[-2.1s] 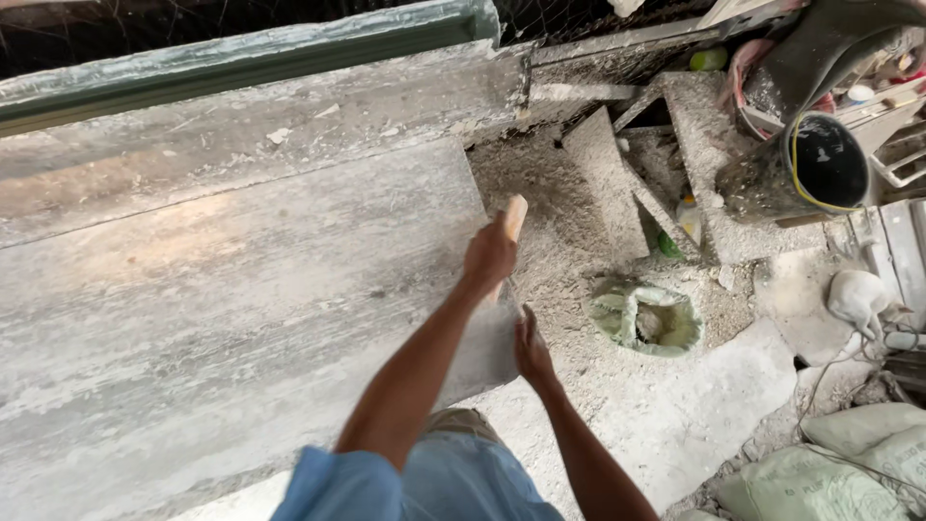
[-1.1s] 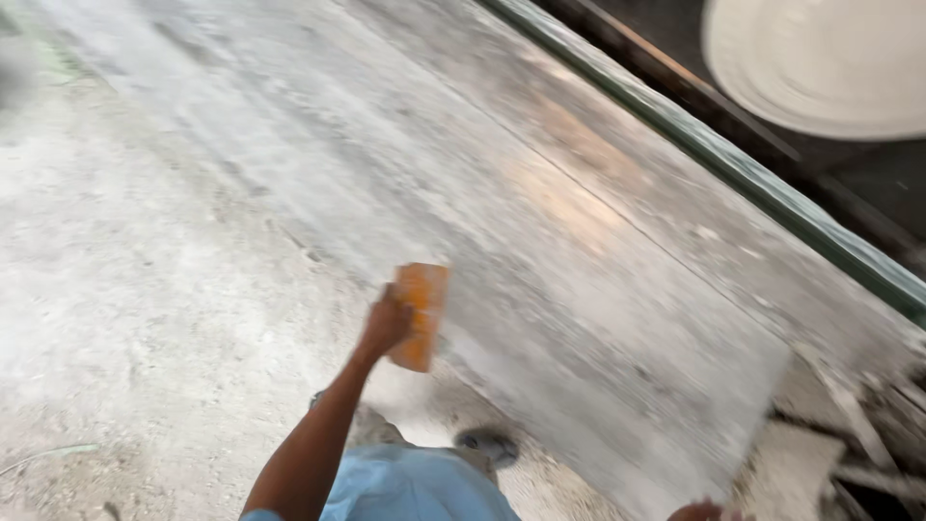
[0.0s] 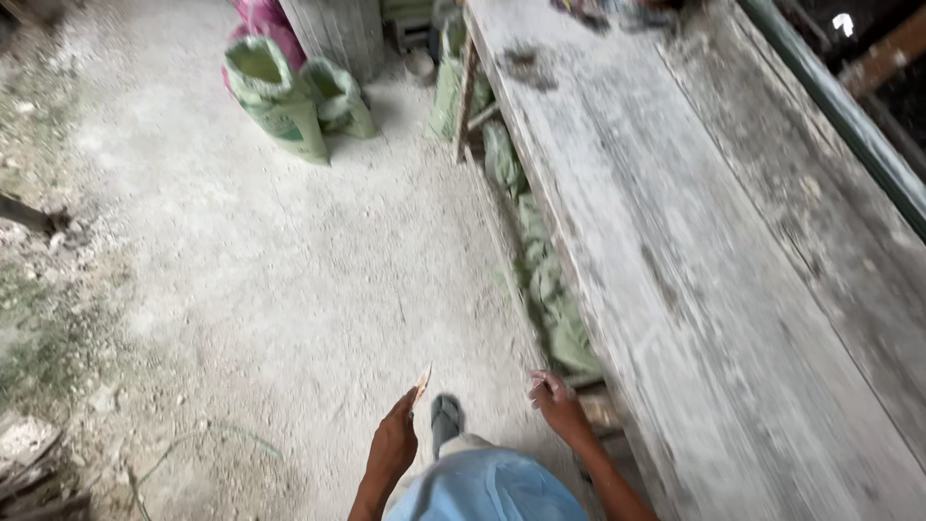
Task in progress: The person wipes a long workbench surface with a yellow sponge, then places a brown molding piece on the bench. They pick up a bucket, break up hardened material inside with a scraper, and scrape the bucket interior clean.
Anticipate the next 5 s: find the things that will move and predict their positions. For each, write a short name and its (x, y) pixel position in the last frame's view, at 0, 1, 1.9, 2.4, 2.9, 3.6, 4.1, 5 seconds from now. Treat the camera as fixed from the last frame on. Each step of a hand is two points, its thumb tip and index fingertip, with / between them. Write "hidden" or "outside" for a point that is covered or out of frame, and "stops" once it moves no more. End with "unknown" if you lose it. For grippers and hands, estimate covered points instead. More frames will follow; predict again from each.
orange plastic scraper: (420, 391) (502, 92) (504, 48) (528, 0) (557, 10) outside outside outside
maroon plastic scraper: hidden outside outside outside outside outside (600, 6) (600, 13)
left hand: (411, 409)/(414, 383) (506, 131)/(520, 109) (509, 81)/(521, 65) (508, 26)/(517, 21) (559, 16)/(554, 18) outside/(577, 21) (578, 33)/(577, 51) (583, 40)/(581, 50)
right hand: (531, 372)/(524, 363) (537, 213)/(538, 213) (565, 153)/(563, 160) (574, 120)/(575, 128) (554, 135)/(555, 145) (558, 114)/(558, 126) (574, 96)/(572, 109) (630, 80)/(637, 74)

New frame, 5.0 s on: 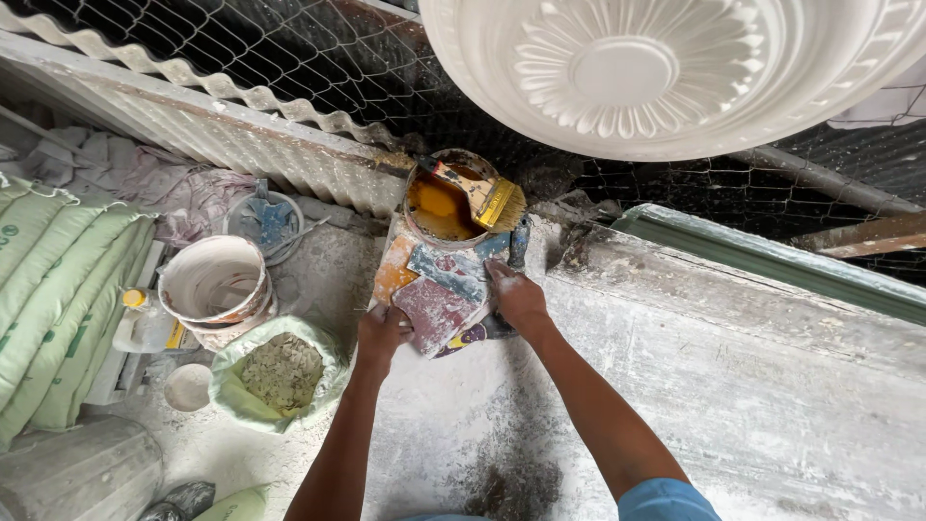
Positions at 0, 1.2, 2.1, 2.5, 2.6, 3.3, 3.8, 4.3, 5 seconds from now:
maroon plastic scraper: (431, 311) (423, 303) (406, 303) stops
long brown molding mold with gray back: (752, 307) (752, 307) outside (852, 385) (831, 388) (823, 411) (822, 401) (824, 402) (904, 433)
long green ribbed mold: (774, 260) (774, 260) (774, 260) (774, 260) (774, 260) (774, 260) (774, 260) (774, 260) outside
left hand: (402, 299)/(409, 304) (459, 327)/(447, 295) (704, 273)/(706, 248) (644, 333)/(643, 325) (636, 348)/(638, 342) (618, 394)/(649, 378) (634, 398)/(656, 375) (631, 402)/(650, 373) (764, 277)/(783, 242)
right hand: (494, 282)/(483, 258) (601, 459)/(603, 442) (771, 474)/(752, 454) (885, 436)/(837, 414) (891, 435)/(833, 410) (848, 434)/(823, 434) (851, 425)/(815, 428) (848, 424)/(813, 442) (793, 450)/(771, 450)

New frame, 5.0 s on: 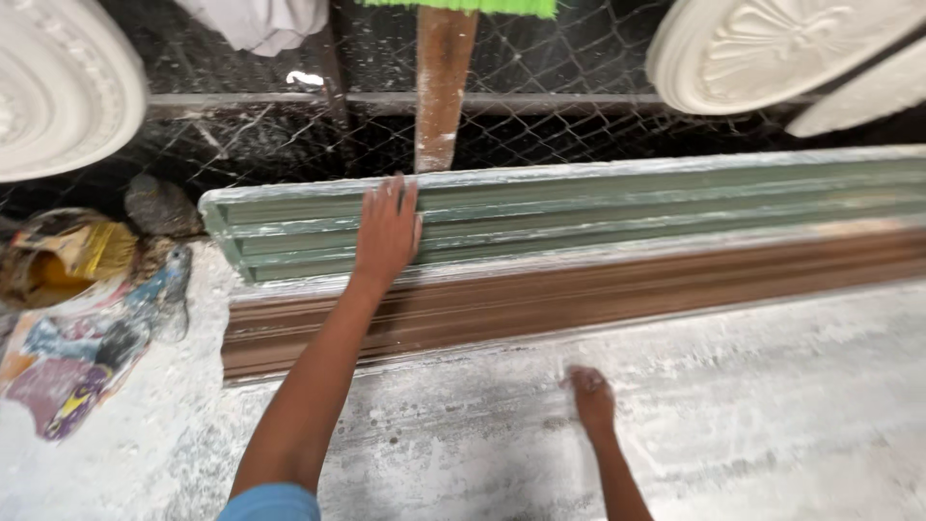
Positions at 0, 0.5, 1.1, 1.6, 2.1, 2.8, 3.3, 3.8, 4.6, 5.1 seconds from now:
long green ribbed mold: (564, 213) (607, 227) (575, 281) (682, 370) (693, 456) (640, 431) (652, 430) (645, 423) (595, 443) (597, 436)
left hand: (422, 215)/(413, 177) (434, 220)/(401, 201) (398, 313)/(407, 297) (355, 423)/(342, 398) unknown
right hand: (572, 361)/(564, 369) (632, 385)/(620, 373) (811, 256)/(794, 254) (898, 330)/(882, 337) (885, 426)/(872, 439) (761, 424)/(766, 420) (676, 481)/(657, 504) (712, 468)/(701, 486) (704, 457)/(693, 486) (693, 466)/(683, 490)

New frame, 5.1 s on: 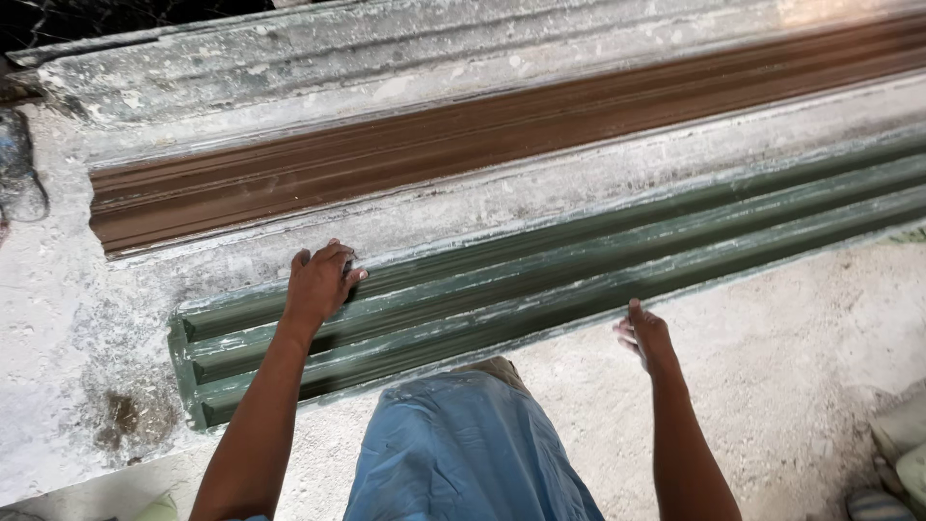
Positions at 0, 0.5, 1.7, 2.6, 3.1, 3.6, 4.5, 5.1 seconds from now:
long brown molding mold with gray back: (492, 127) (506, 120) (553, 19) (511, 13) (190, 70) stops
long green ribbed mold: (535, 278) (547, 281) (547, 281) (547, 281) (445, 300) (497, 281) (466, 315) (455, 314)
left hand: (367, 269)/(353, 251) (412, 192)/(406, 170) (362, 82)/(350, 61) (359, 6)/outside (321, 254)/(287, 236) (197, 353)/(166, 345) (236, 345)/(212, 345) (244, 354)/(235, 360)
right hand: (630, 294)/(621, 317) (610, 175)/(602, 179) outside/(671, 13) outside (501, 180)/(505, 169) (475, 285)/(483, 262) (383, 462)/(397, 441) (323, 429)/(332, 417)

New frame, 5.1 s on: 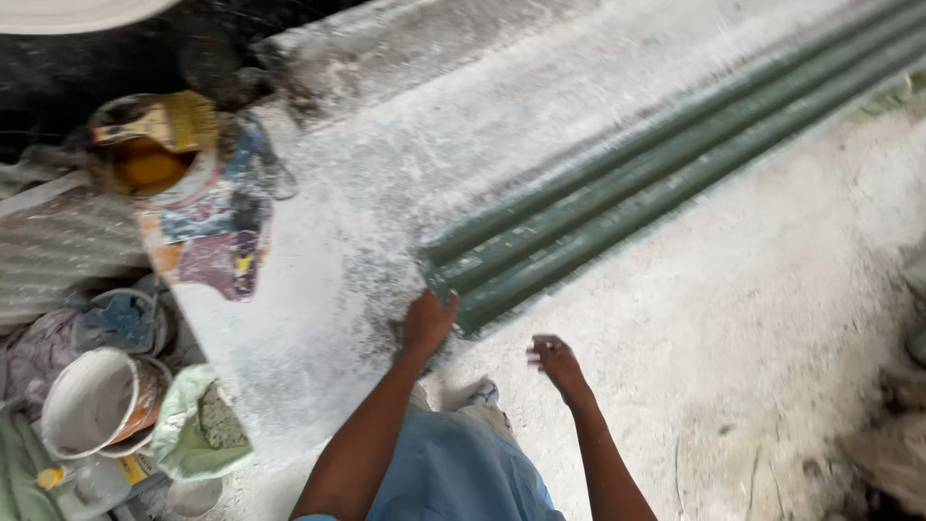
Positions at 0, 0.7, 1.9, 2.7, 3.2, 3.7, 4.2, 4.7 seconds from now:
long green ribbed mold: (666, 174) (214, 358) stops
white plaster-coated bucket: (98, 402) (98, 402) (98, 402) (55, 425) (37, 430) (119, 379) (277, 327) (241, 346)
plaster-crusted black rectangular scoop: hidden hidden hidden (89, 423) (76, 431) (135, 388) (287, 340) (240, 315)
left hand: (455, 288)/(436, 303) (157, 170)/(134, 163) (141, 119)/(161, 139) (84, 418)/(109, 430) (100, 430)/(104, 436) (193, 442)/(208, 434) (334, 385)/(350, 373) (262, 420)/(218, 444)
right hand: (533, 335)/(528, 331) (363, 307)/(361, 295) (364, 295)/(357, 296) (284, 341)/(270, 327) (309, 330)/(298, 314) (211, 309)/(193, 295) (306, 367)/(325, 325) (267, 312)/(234, 265)

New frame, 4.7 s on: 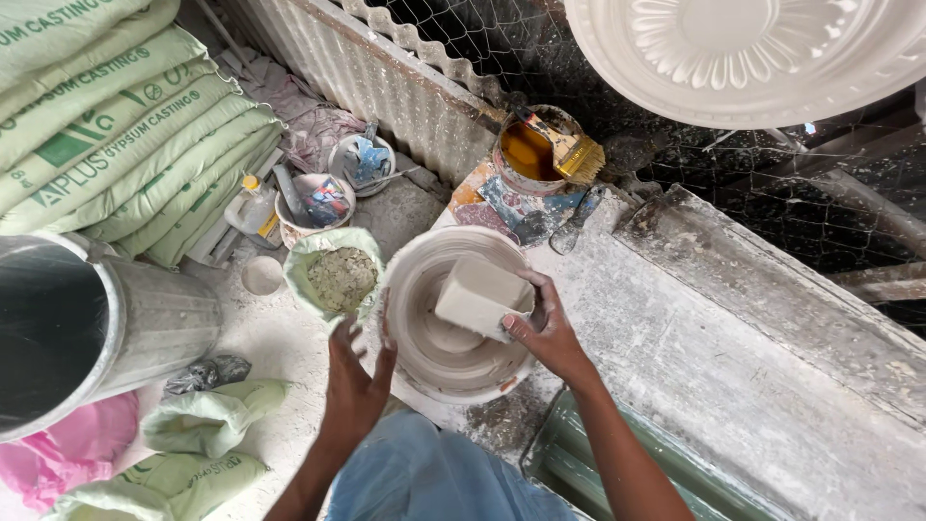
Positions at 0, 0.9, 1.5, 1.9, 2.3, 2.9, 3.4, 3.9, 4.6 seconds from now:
plaster-crusted black rectangular scoop: (483, 297) (477, 320) (467, 316) (490, 306) (484, 299) (483, 299) (484, 291) (477, 292) (480, 302)
left hand: (402, 351)/(366, 322) (458, 290)/(469, 280) (473, 296)/(465, 277) (495, 327)/(460, 271) (488, 318)/(463, 265) (458, 274)/(464, 262) (464, 287)/(463, 252) (466, 282)/(460, 250) (480, 311)/(467, 261)
right hand: (499, 319)/(516, 269) (510, 302)/(494, 298) (500, 300)/(484, 291) (503, 316)/(486, 318) (499, 317)/(486, 316) (474, 328)/(505, 280) (477, 328)/(501, 290) (485, 343)/(486, 293) (478, 317)/(477, 299)

